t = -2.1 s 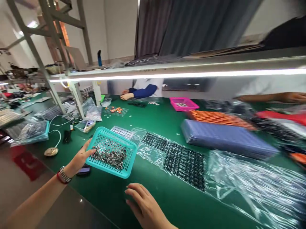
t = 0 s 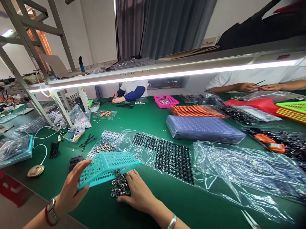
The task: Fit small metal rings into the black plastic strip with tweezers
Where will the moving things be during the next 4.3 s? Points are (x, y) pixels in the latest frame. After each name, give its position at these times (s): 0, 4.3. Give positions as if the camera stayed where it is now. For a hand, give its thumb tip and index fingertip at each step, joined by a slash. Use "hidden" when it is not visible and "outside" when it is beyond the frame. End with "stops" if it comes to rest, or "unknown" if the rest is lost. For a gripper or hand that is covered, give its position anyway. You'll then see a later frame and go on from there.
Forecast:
teal plastic basket: (107, 167) (116, 148)
clear plastic grid tray: (104, 146) (109, 115)
pile of small metal rings: (104, 149) (115, 154)
left hand: (85, 180)/(89, 162) (95, 125)/(95, 124)
right hand: (118, 202)/(121, 173) (133, 147)/(132, 149)

